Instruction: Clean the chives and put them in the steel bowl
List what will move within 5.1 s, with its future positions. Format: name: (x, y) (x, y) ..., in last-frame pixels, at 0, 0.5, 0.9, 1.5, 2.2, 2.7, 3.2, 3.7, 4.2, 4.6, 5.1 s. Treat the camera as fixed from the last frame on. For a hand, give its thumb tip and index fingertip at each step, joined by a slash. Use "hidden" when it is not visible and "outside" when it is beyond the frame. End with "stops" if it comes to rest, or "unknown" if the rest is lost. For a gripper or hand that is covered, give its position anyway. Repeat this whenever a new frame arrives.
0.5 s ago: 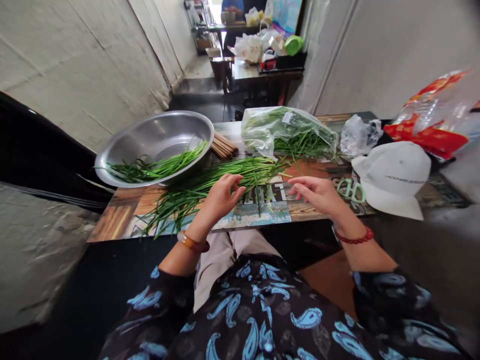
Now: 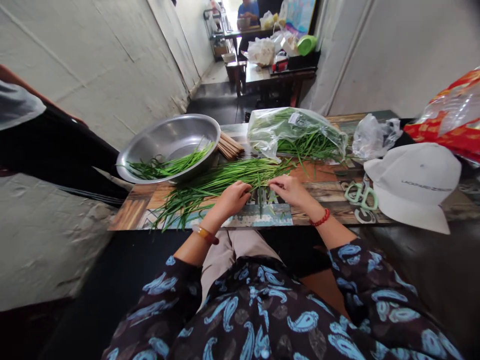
small bunch of green chives: hidden hidden hidden (251, 194) (247, 202) (259, 212) (239, 198) (247, 185) (245, 191) (233, 198) (216, 204)
left hand: (249, 194)/(253, 190) (249, 199)/(251, 191) (244, 178)/(247, 168) (246, 197)/(247, 202) (246, 209)/(247, 218) (258, 204)/(260, 206) (253, 186)/(251, 195) (256, 174)/(252, 183) (265, 175)/(259, 184) (253, 184)/(247, 193) (230, 185)/(228, 188)
right hand: (271, 184)/(266, 185) (271, 159)/(271, 159) (272, 179)/(269, 178) (271, 183)/(266, 187) (271, 172)/(269, 175) (266, 190)/(261, 191) (245, 165)/(247, 175) (256, 168)/(252, 173) (283, 149)/(280, 154) (254, 176)/(255, 183) (286, 157)/(285, 168)

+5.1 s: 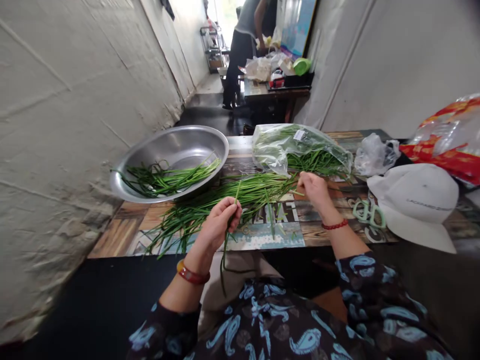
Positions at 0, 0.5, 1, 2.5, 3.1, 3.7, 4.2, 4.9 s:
small bunch of green chives: (228, 226) (241, 217) (248, 181) (257, 182) (256, 181) (261, 181) (257, 181) (251, 176)
left hand: (243, 204)/(240, 207) (251, 190)/(249, 198) (257, 160)/(259, 167) (268, 169)/(266, 177) (271, 167)/(270, 179) (277, 168)/(275, 181) (271, 171)/(270, 179) (265, 168)/(264, 175)
right hand: (298, 174)/(296, 184) (272, 184)/(270, 182) (281, 167)/(277, 170) (289, 160)/(288, 162) (283, 165)/(281, 170) (292, 154)/(293, 162) (291, 159)/(289, 163) (303, 153)/(301, 161)

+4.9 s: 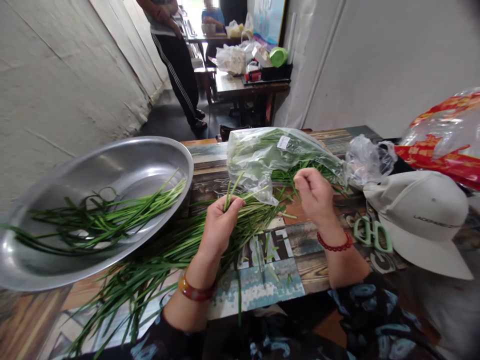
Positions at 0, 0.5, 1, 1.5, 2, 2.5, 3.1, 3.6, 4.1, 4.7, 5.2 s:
small bunch of green chives: (227, 215) (235, 223) (242, 225) (245, 229) (247, 227) (250, 223) (245, 217) (245, 218) (240, 215) (245, 217) (244, 219)
left hand: (246, 201)/(245, 208) (253, 204)/(254, 215) (263, 209)/(264, 222) (263, 212)/(267, 221) (262, 214)/(265, 218) (262, 214)/(264, 211) (256, 207)/(251, 223) (260, 208)/(255, 223) (252, 203)/(250, 219) (260, 205)/(261, 218) (257, 209)/(257, 223)
right hand: (294, 180)/(292, 188) (273, 198)/(271, 201) (275, 191)/(275, 196) (262, 210)/(259, 199) (259, 211)/(261, 211) (265, 206)/(268, 207) (291, 179)/(288, 176) (262, 203)/(260, 207) (274, 190)/(271, 193) (267, 198)/(262, 198) (263, 207)/(262, 209)

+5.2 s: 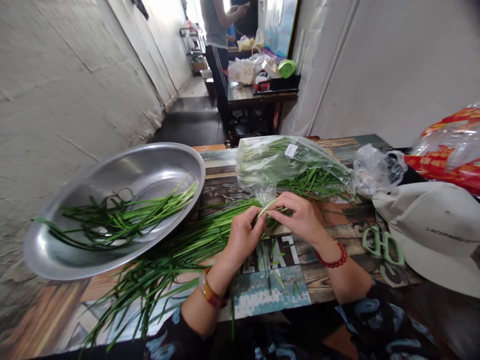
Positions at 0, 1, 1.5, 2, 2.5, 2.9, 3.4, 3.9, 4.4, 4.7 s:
small bunch of green chives: (252, 222) (255, 219) (253, 219) (228, 222) (234, 225) (234, 221) (240, 218) (243, 223) (247, 222) (243, 217)
left hand: (265, 213)/(265, 227) (267, 213)/(265, 223) (267, 211)/(265, 223) (233, 193)/(235, 202) (246, 198)/(246, 206) (248, 200)/(248, 206) (250, 211)/(256, 200) (260, 212)/(258, 221) (263, 213)/(257, 226) (256, 211)/(251, 226)
right hand: (270, 211)/(270, 213) (281, 194)/(277, 202) (273, 203)/(269, 206) (263, 224)/(247, 216) (281, 192)/(274, 188) (278, 199)/(277, 201) (278, 203)/(277, 204) (298, 187)/(292, 194) (267, 207)/(268, 208) (296, 185)/(294, 192)

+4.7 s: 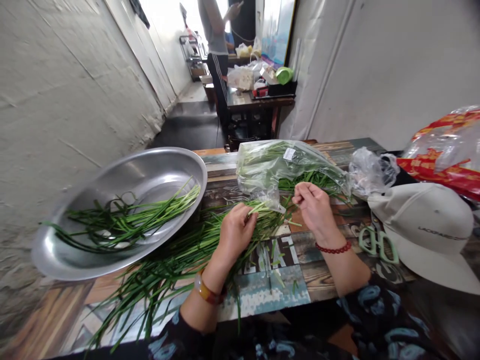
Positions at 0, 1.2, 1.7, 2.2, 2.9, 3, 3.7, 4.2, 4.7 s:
small bunch of green chives: (245, 219) (249, 221) (219, 240) (227, 293) (212, 282) (212, 280) (199, 315) outside (177, 335)
left hand: (257, 213)/(252, 227) (263, 214)/(258, 227) (236, 194)/(236, 196) (255, 250)/(247, 252) (234, 259)/(233, 256) (236, 258)/(238, 256) (226, 291)/(225, 296) outside (194, 274)/(203, 268)
right hand: (294, 187)/(292, 194) (270, 208)/(269, 208) (301, 185)/(294, 188) (242, 238)/(242, 226) (284, 189)/(284, 200) (278, 199)/(275, 202) (267, 242)/(266, 242) (261, 225)/(255, 224) (263, 215)/(261, 215)

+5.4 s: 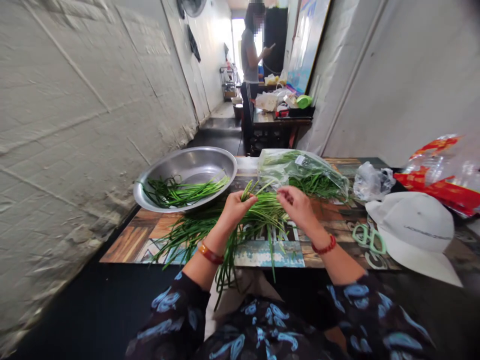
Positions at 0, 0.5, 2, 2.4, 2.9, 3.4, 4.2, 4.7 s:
small bunch of green chives: (235, 222) (235, 224) (255, 217) (263, 211) (266, 212) (263, 210) (234, 216) (248, 202)
left hand: (259, 197)/(256, 201) (260, 200)/(256, 208) (272, 210)/(265, 217) (277, 208)/(268, 215) (278, 208)/(271, 215) (276, 208)/(266, 214) (247, 193)/(247, 201) (264, 189)/(267, 189)
right hand: (276, 200)/(273, 197) (273, 201)/(267, 199) (281, 197)/(281, 207) (293, 194)/(289, 203) (288, 201)/(286, 201) (302, 188)/(296, 195) (287, 209)/(285, 212) (292, 185)/(290, 187)

